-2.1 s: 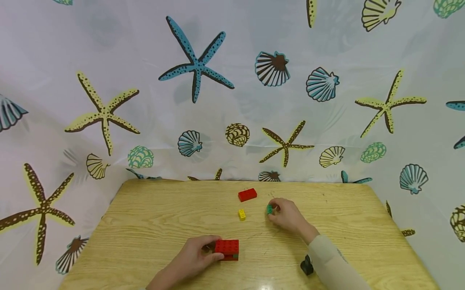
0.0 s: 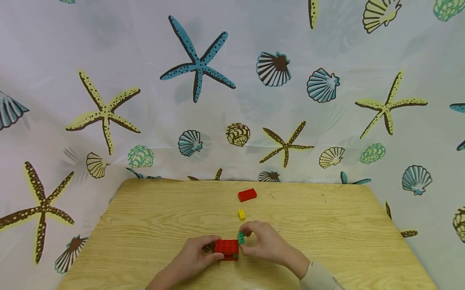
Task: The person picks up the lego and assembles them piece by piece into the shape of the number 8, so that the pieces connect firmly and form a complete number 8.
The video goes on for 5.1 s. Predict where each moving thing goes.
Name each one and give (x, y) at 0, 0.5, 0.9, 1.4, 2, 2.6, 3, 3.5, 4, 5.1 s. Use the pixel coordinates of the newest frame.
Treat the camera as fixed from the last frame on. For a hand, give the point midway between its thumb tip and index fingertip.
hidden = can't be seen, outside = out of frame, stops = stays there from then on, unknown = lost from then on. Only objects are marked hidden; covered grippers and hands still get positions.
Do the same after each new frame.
left hand: (214, 237) (214, 238) (218, 237) (220, 236) (220, 236) (220, 236) (220, 236) (221, 236) (220, 219) (230, 206)

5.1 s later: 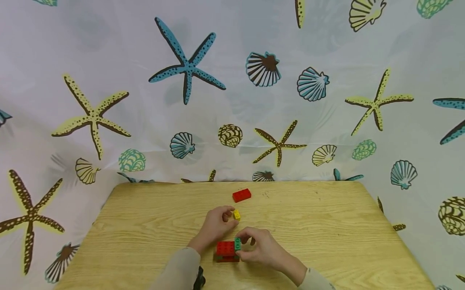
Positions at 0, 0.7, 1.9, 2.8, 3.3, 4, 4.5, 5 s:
small yellow lego brick: (237, 215) (237, 216) (228, 221) (225, 232) (221, 238) stops
left hand: (224, 208) (225, 209) (217, 214) (215, 224) (212, 229) stops

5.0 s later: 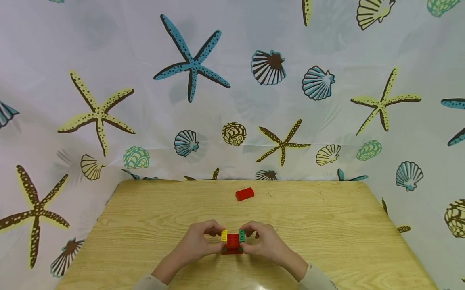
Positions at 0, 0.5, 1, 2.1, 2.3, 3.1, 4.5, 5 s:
right hand: (228, 229) (227, 229) (227, 229) (227, 229) (227, 223) (239, 192) (235, 187) (234, 190)

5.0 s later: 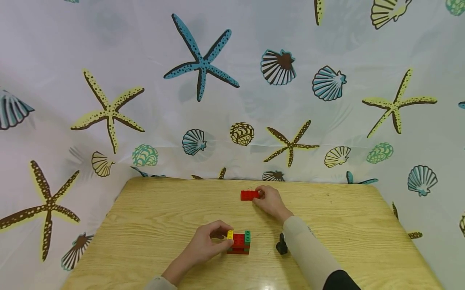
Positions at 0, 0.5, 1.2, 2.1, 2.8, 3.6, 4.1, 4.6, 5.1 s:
long red lego brick: (250, 195) (250, 198) (249, 204) (245, 215) (241, 226) (239, 232) stops
right hand: (240, 190) (240, 193) (240, 200) (237, 208) (234, 219) (232, 225) stops

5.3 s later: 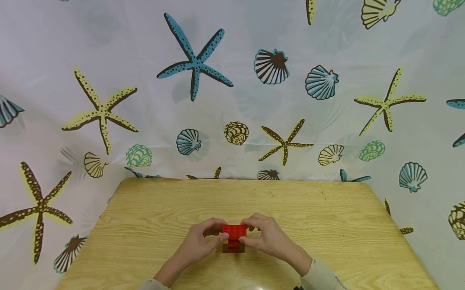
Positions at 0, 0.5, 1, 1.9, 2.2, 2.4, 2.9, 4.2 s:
red and green lego base assembly: (233, 246) (233, 246) (233, 246) (233, 246) (233, 246) (233, 246) (234, 246) (241, 226)
long red lego brick: (234, 231) (235, 231) (235, 232) (234, 232) (234, 231) (234, 232) (235, 232) (241, 206)
left hand: (217, 222) (217, 222) (218, 222) (218, 223) (217, 223) (217, 225) (218, 225) (223, 206)
right hand: (227, 224) (227, 224) (227, 223) (228, 224) (227, 224) (227, 224) (227, 224) (235, 203)

